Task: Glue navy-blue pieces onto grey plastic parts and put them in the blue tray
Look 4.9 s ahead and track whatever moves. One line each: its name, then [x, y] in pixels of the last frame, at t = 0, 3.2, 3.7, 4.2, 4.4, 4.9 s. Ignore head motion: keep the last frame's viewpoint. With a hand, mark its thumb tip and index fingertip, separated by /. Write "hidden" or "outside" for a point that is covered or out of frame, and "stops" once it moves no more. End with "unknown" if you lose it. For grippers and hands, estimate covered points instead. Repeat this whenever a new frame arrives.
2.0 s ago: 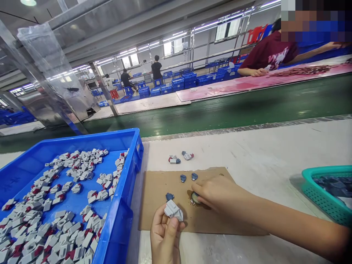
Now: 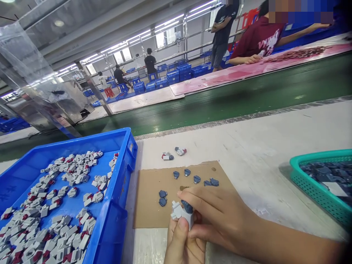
navy-blue plastic piece: hidden hidden [328, 198] [218, 190] [205, 190] hidden
right hand: [192, 228]/[181, 197] outside [333, 201]/[309, 198] [222, 192]/[211, 193] [207, 190]/[194, 191] unknown

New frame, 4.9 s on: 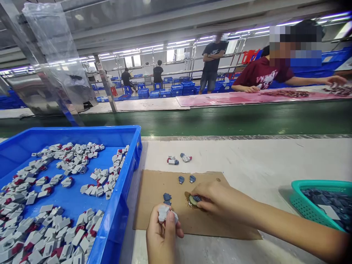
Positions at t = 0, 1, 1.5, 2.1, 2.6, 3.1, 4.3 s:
grey plastic part with red end: [167, 213] [166, 212] [173, 209] [186, 217] [187, 220] [188, 223] [205, 212]
navy-blue plastic piece: hidden hidden [197, 195] [198, 209] [198, 211] [197, 220] [207, 202]
left hand: [170, 207]/[171, 209] [169, 206]/[169, 205] [177, 209]/[175, 202] [196, 220]/[192, 212] [197, 220]/[192, 214] [197, 223]/[193, 215] [202, 210]/[206, 202]

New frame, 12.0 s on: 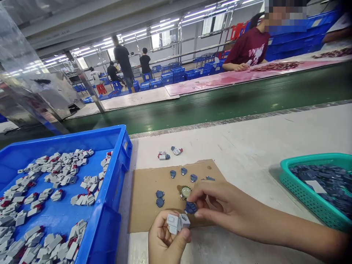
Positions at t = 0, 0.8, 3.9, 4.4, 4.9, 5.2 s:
grey plastic part with red end: [178, 222] [183, 230] hidden hidden hidden hidden
navy-blue plastic piece: [190, 208] [194, 225] hidden hidden hidden hidden
grey plastic part with red end: hidden hidden hidden outside outside [159, 217]
navy-blue plastic piece: hidden hidden hidden hidden [252, 215] [224, 202]
left hand: [188, 226]/[179, 219] [195, 231]/[185, 225] [64, 231]/[64, 224] outside [169, 243]/[157, 242] [162, 220]/[164, 208]
right hand: [195, 210]/[192, 205] [200, 226]/[192, 225] unknown

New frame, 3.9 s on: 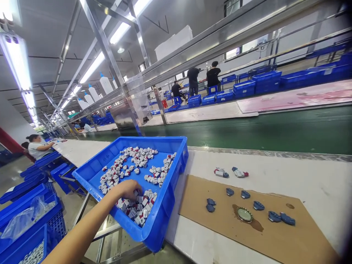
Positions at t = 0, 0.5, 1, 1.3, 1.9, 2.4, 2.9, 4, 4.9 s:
grey plastic part with red end: hidden [145, 188] [213, 230] [211, 212] [218, 216] [217, 216] [220, 218] [229, 225] [239, 226]
navy-blue plastic piece: hidden hidden outside [299, 240] [248, 213] [243, 212] [239, 211] [241, 224] [243, 220]
left hand: [144, 192]/[143, 189] [145, 187]/[139, 168] [218, 223]/[209, 214] [214, 211]/[217, 211] [225, 217]/[220, 213] [223, 214]/[219, 214] [226, 217]/[220, 215] [236, 228]/[233, 224] [239, 224]/[240, 218]

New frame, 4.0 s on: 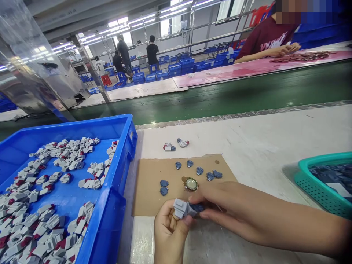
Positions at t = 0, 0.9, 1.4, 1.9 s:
grey plastic part with red end: [184, 209] [194, 210] [222, 223] [221, 232]
navy-blue plastic piece: [197, 208] [197, 200] [222, 206] [220, 217]
left hand: [191, 212]/[186, 202] [195, 208]/[193, 194] [219, 216]/[217, 208] [210, 226]/[206, 219]
right hand: [208, 211]/[192, 209] [200, 224]/[185, 188] [236, 263]/[215, 200] outside/[230, 221]

